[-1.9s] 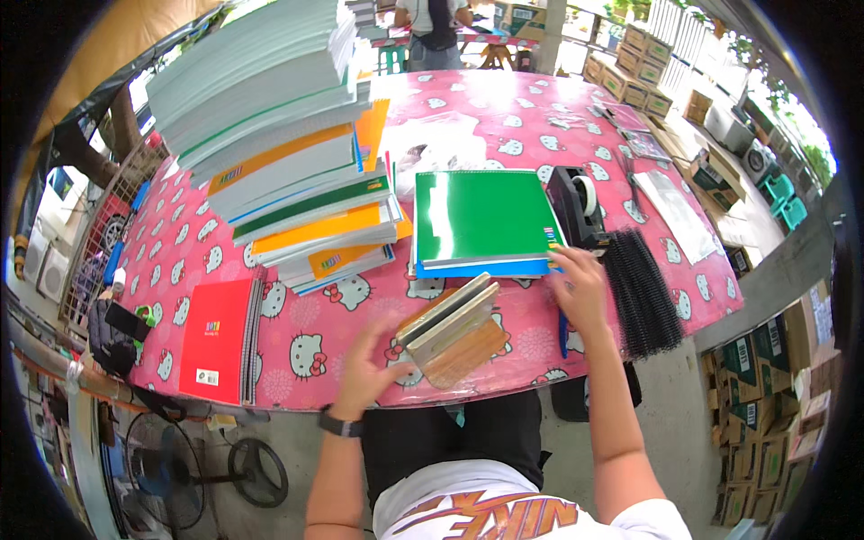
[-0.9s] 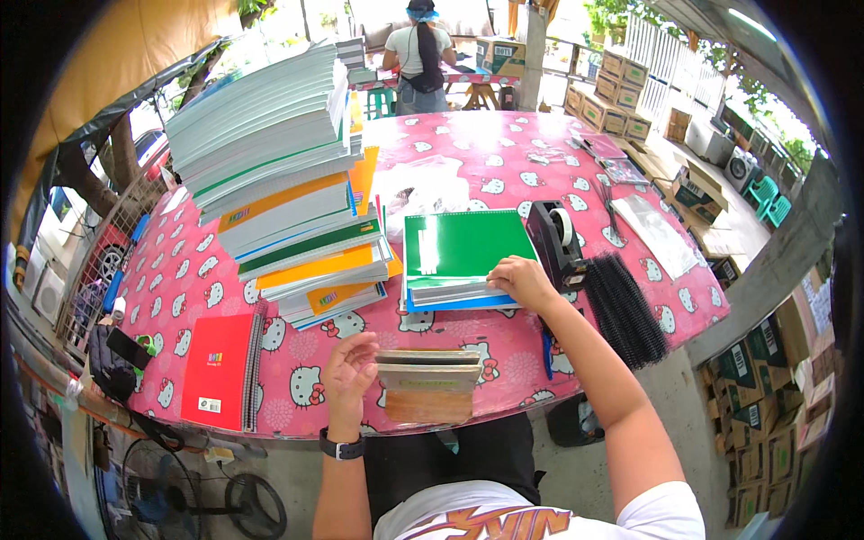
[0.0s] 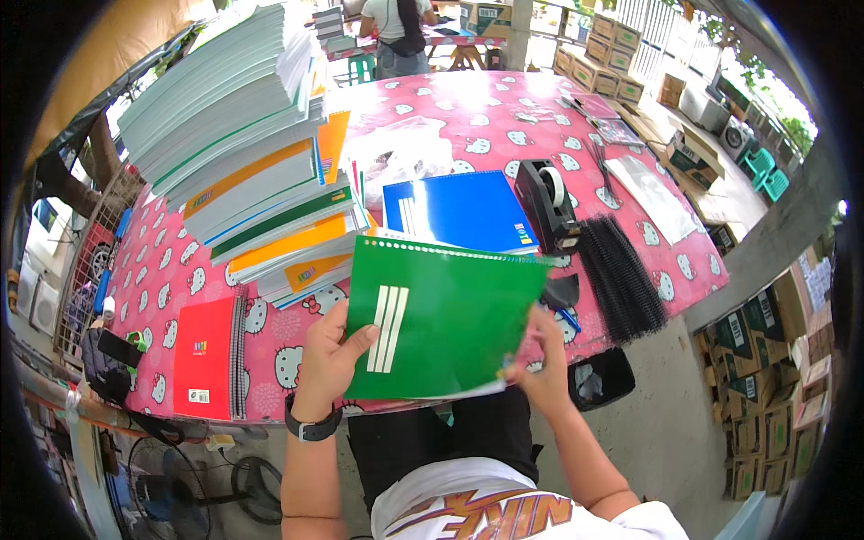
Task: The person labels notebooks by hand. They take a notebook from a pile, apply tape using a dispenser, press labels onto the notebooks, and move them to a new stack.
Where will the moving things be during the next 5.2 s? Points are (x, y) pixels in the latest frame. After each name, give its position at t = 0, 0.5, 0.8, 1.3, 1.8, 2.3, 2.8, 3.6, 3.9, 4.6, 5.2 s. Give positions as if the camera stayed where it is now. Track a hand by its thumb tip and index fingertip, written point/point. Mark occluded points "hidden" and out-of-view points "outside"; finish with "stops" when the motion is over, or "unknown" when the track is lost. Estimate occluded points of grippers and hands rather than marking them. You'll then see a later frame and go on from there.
green notebook: (443, 319) (418, 282) (423, 289) (387, 333) (387, 332) (378, 333) (383, 324) (387, 331) (379, 339) (376, 335) (369, 338)
slotted wooden holder: (410, 366) (410, 366) (410, 366) (410, 366) (410, 366) (410, 366) (410, 366) (410, 366) (410, 366) (410, 366) (370, 368)
black rubber pad: (562, 290) (562, 290) (562, 290) (562, 290) (562, 290) (562, 290) (562, 290) (562, 290) (562, 290) (554, 286) (522, 315)
black spiral binding coil: hidden hidden hidden hidden hidden (632, 271) (565, 332) (523, 330) (528, 347) (546, 340) (543, 369)
left hand: (373, 325)/(373, 305) (317, 312)/(296, 269) (318, 317)/(300, 280) (307, 331)/(282, 299) (273, 309)/(279, 296) (504, 340)/(479, 297) (503, 318)/(490, 300) (480, 335)/(478, 326) (491, 348)/(486, 331) (497, 337)/(492, 329) (487, 354)/(465, 331)
right hand: (500, 364)/(516, 326) (491, 331)/(492, 317) (493, 330)/(493, 317) (454, 364)/(478, 300) (589, 274)/(600, 265) (627, 252)/(631, 237) (543, 326)/(529, 291) (527, 339)/(518, 319) (538, 315)/(529, 286) (549, 296)/(562, 274) (565, 304)/(505, 309)

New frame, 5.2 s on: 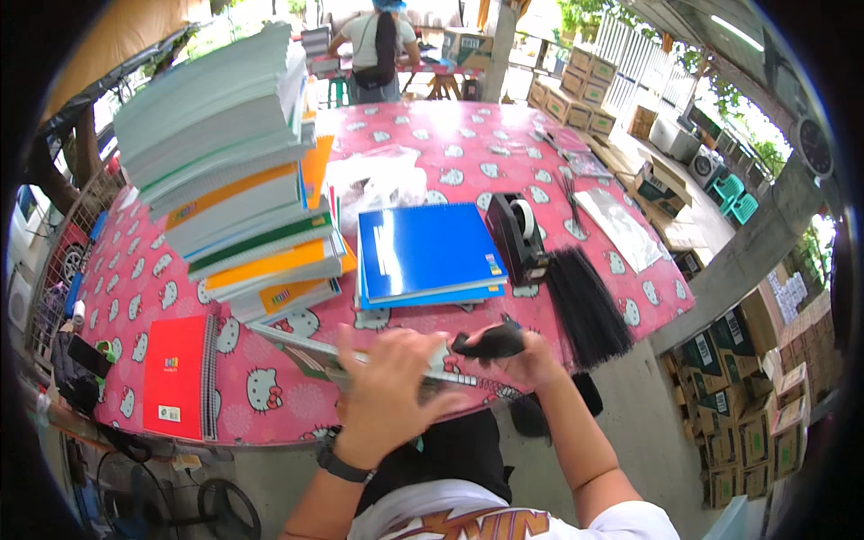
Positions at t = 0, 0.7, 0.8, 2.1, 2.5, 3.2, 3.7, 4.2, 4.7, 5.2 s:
green notebook: (344, 364) (368, 371) (375, 373) (390, 373) (388, 362) (387, 370) (390, 370) (386, 368) (396, 367) (387, 332)
slotted wooden holder: (348, 394) (403, 406) (402, 406) (375, 419) (368, 405) (361, 409) (364, 409) (362, 410) (377, 403) (388, 373)
black rubber pad: (490, 343) (462, 340) (477, 337) (417, 347) (396, 307) (364, 331) (346, 309) (317, 307) (478, 293) (524, 318)
black spiral binding coil: (513, 393) (503, 379) (509, 383) (483, 380) (452, 365) (423, 370) (409, 361) (389, 357) (396, 348) (385, 314)
left hand: (458, 381)/(436, 358) (426, 384)/(399, 369) (432, 386)/(404, 371) (398, 373)/(348, 310) (316, 343)/(271, 304) (305, 338)/(281, 309) (306, 338)/(285, 309) (306, 338)/(286, 306) (355, 389)/(322, 343) (362, 385)/(335, 375)
right hand: (532, 332)/(473, 338) (479, 354)/(462, 331) (504, 350)/(466, 333) (426, 340)/(404, 332) (405, 326)/(397, 315) (403, 303)/(353, 318) (366, 325)/(352, 311) (346, 299)/(325, 297) (476, 308)/(489, 279) (500, 355)/(534, 319)

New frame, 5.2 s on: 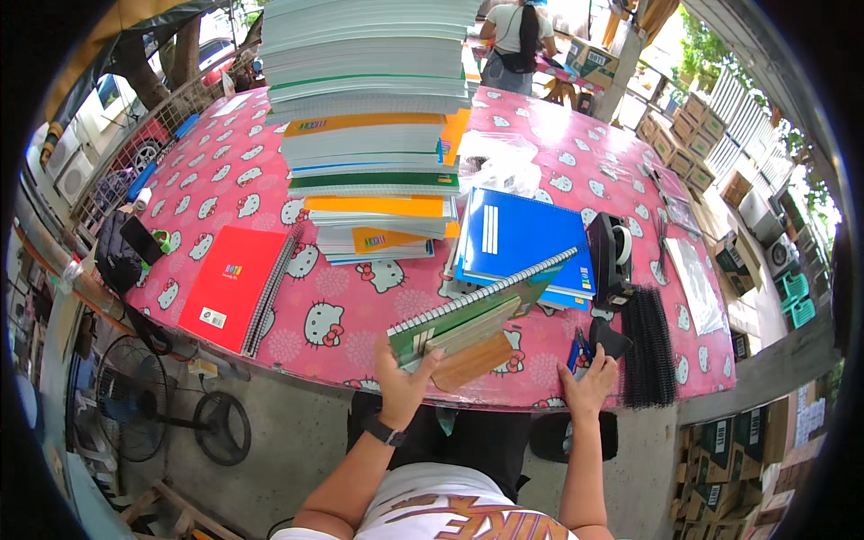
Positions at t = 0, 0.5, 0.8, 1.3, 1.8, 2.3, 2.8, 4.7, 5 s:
green notebook: (479, 308) (478, 304) (487, 302) (491, 302) (479, 302) (271, 261) (214, 305) (232, 287) (232, 287)
slotted wooden holder: (468, 347) (472, 342) (472, 342) (472, 342) (472, 342) (472, 342) (472, 342) (446, 352) (449, 356)
blue-handled cutting pliers: (579, 348) (576, 363) (443, 381) (439, 382) (571, 343) (568, 342) (564, 342) (598, 345) (598, 345)
black spiral binding coil: (483, 290) (480, 287) (484, 287) (487, 288) (487, 287) (215, 200) (250, 287) (266, 296) (266, 296)
left hand: (436, 350)/(413, 333) (413, 326)/(402, 305) (406, 328)/(398, 307) (405, 334)/(398, 313) (464, 320)/(469, 282) (187, 287)/(184, 261) (172, 296)/(168, 282) (418, 347)/(417, 308) (434, 330)/(440, 304)
right hand: (560, 367)/(601, 345) (566, 379)/(573, 348) (447, 409)/(455, 362) (440, 400)/(427, 371) (559, 355)/(578, 332) (561, 356)/(580, 337) (555, 360)/(574, 338) (522, 288)/(527, 276) (553, 273)/(556, 268)

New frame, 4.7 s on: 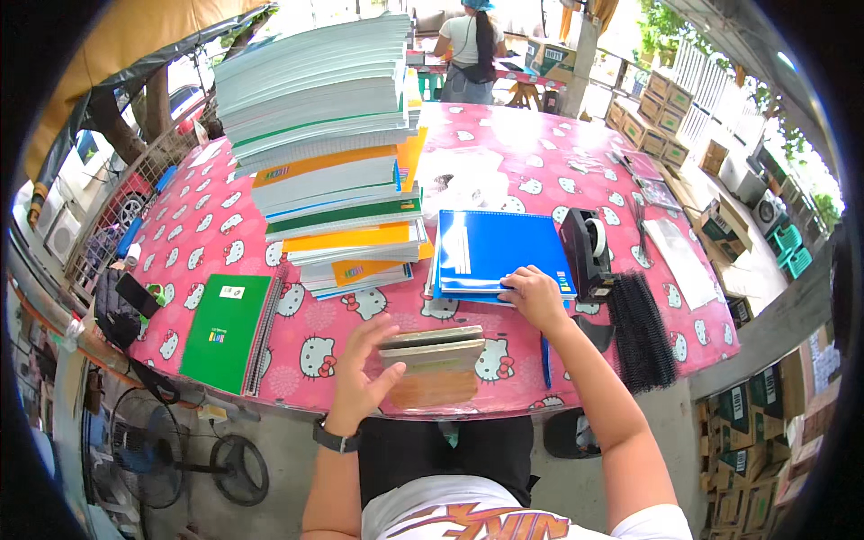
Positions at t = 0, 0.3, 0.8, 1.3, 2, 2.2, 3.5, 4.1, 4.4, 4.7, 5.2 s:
dark blue notebook: (502, 251) (492, 237) (477, 313) (448, 283) (448, 291) (445, 312) (432, 325) (404, 327) (407, 327) (415, 323) (408, 329)
slotted wooden holder: (431, 367) (402, 364) stops
black spiral binding coil: hidden hidden hidden hidden hidden hidden hidden (640, 318) (667, 324) (572, 357) (545, 351)
left hand: (404, 366)/(397, 329) (414, 348)/(419, 323) (408, 351)/(406, 324) (359, 324)/(345, 292) (361, 331)/(351, 302) (359, 336)/(343, 301) outside (513, 354)/(503, 316) (513, 343)/(511, 315) (497, 346)/(503, 322) (484, 353)/(493, 351)
right hand: (503, 295)/(506, 283) (528, 276)/(530, 271) (517, 356)/(544, 319) (509, 318)/(518, 300) (509, 337)/(513, 330) (499, 354)/(506, 335) (612, 316)/(625, 310) (636, 312)/(642, 309) (661, 312)/(667, 294) (561, 356)/(547, 337) (543, 358)/(536, 340)

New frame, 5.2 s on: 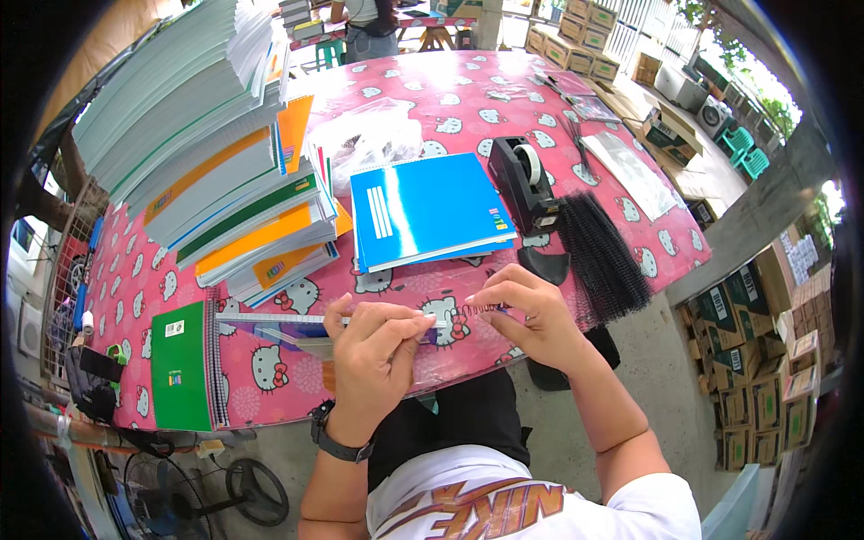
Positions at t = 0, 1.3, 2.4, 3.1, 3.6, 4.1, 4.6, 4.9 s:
slotted wooden holder: (328, 367) (328, 367) (328, 367) (310, 369) (354, 383) stops
black rubber pad: (545, 265) (545, 265) (531, 271) (445, 314) (462, 311) (453, 290) (415, 296) (379, 295)
black spiral binding coil: (489, 309) (474, 334) (495, 327) (501, 330) (485, 339) (466, 308) (448, 310) (440, 302)
left hand: (418, 329)/(426, 326) (438, 342)/(434, 327) (441, 329)/(433, 316) (422, 335)/(393, 319) (425, 325)/(393, 312) (424, 320)/(384, 286) (387, 318)/(348, 294) (386, 318)/(336, 287)
right hand: (490, 317)/(474, 299) (476, 344)/(455, 303) (523, 278)/(548, 249) (539, 292)/(461, 297) (527, 289)/(458, 286) (468, 267)/(438, 269) (455, 262)/(416, 264) (414, 280)/(396, 268)

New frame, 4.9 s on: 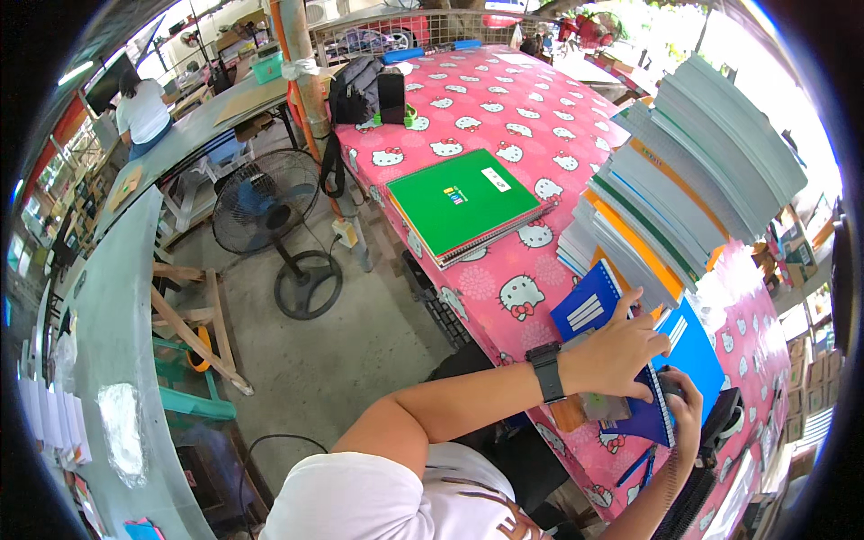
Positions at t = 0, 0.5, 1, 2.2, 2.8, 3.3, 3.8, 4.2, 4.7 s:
dark blue notebook: (617, 351) (630, 358) (620, 362) (622, 362) (618, 365) (631, 352) (642, 351) stops
slotted wooden holder: (582, 408) (582, 408) (582, 408) (582, 408) (589, 382) (611, 382) (641, 382) stops
black rubber pad: (672, 389) (672, 367) (663, 349) (644, 292) (711, 323) (712, 375) stops
blue-handled cutting pliers: (640, 464) (640, 464) (640, 464) (640, 464) (640, 464) (652, 459) (625, 415) (619, 381) (612, 400)
black spiral binding coil: (670, 429) (671, 416) (649, 414) (638, 363) (634, 360) (640, 341) (653, 337) stops
left hand: (647, 397)/(664, 353) (640, 388)/(670, 317) (610, 297)/(607, 252) (591, 279)/(594, 255) (587, 331)/(595, 296) (576, 365)/(569, 343) (589, 331)/(593, 308) (583, 334)/(593, 305) (582, 337)/(593, 314)
right hand: (677, 404)/(668, 382) (681, 385)/(661, 359) (673, 362)/(652, 343) (642, 305)/(632, 291) (697, 338)/(701, 323) (622, 467)/(649, 461) (581, 436)/(608, 409) (565, 406)/(602, 377) (587, 404)/(579, 381)

